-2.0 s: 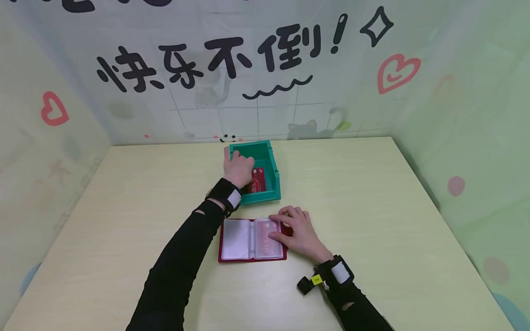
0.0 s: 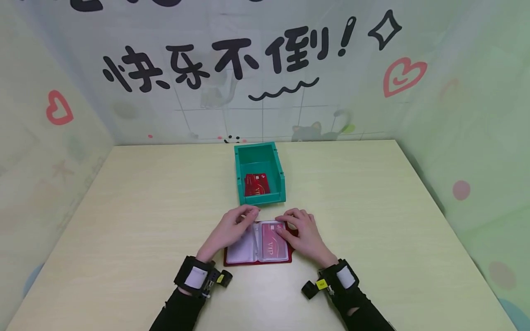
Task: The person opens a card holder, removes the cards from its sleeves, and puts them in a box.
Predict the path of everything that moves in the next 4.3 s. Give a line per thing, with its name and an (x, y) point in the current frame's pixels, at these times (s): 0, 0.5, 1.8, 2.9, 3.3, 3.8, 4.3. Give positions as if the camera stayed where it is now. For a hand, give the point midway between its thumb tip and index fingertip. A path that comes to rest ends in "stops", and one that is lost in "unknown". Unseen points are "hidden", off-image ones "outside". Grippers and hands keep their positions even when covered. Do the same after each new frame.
red VIP card: (273, 241) (273, 241) (272, 241) (265, 241) (257, 240) (244, 233) (243, 201)
left hand: (257, 212) (249, 226) (257, 225) (255, 229) (250, 224) (239, 213) (237, 185)

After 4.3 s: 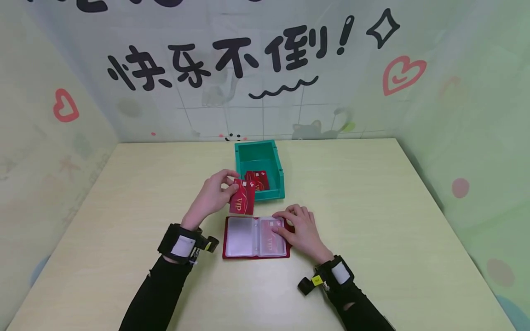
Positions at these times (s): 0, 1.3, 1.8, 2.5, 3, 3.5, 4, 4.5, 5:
red VIP card: (243, 198) (262, 179) (266, 179) (261, 180) stops
left hand: (237, 181) (252, 172) (254, 176) (261, 217) (258, 213) (251, 217) (254, 225) stops

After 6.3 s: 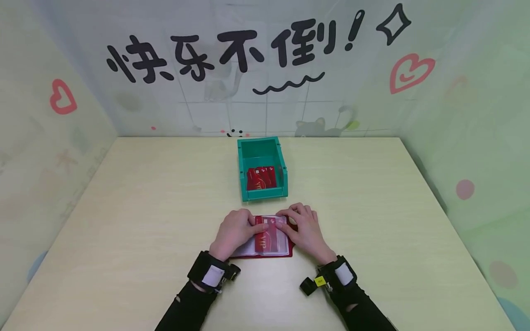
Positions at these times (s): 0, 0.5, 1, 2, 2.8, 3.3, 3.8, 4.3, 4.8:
red VIP card: (266, 234) (254, 233) (251, 212) (262, 174) (270, 178) (265, 179) (260, 180) (254, 181) (254, 181)
left hand: (257, 227) (250, 217) (247, 197) (257, 164) (263, 168) (267, 173) (263, 170) (268, 206) (262, 212)

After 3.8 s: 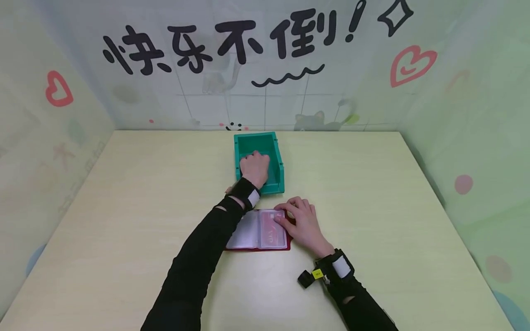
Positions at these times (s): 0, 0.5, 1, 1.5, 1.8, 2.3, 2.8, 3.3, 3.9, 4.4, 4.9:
red VIP card: hidden hidden hidden (273, 230) (273, 230) (273, 230) (273, 230) (271, 230) (266, 230) (259, 229) (245, 226)
left hand: (262, 164) (267, 200) (261, 206) (249, 212) (253, 216) (256, 212) (257, 214) (256, 215) (254, 217) (251, 220) (245, 207)

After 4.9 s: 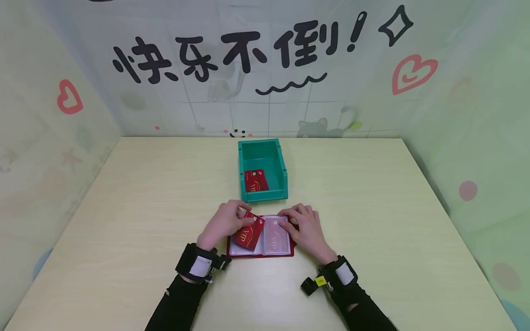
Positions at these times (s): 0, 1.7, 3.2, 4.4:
red VIP card: (248, 231) (261, 178) (257, 180) (257, 180)
left hand: (249, 212) (255, 167) (260, 205) (260, 220)

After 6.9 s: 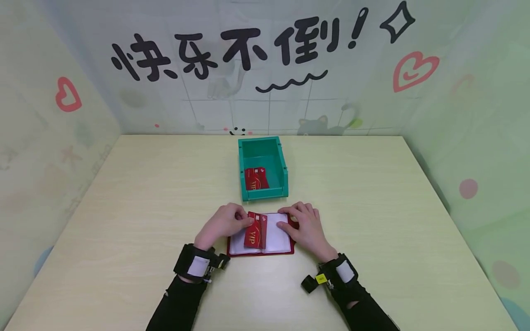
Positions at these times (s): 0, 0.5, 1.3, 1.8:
red VIP card: (256, 231) (244, 222) (257, 170) hidden
left hand: (247, 220) (241, 203) (252, 158) unknown

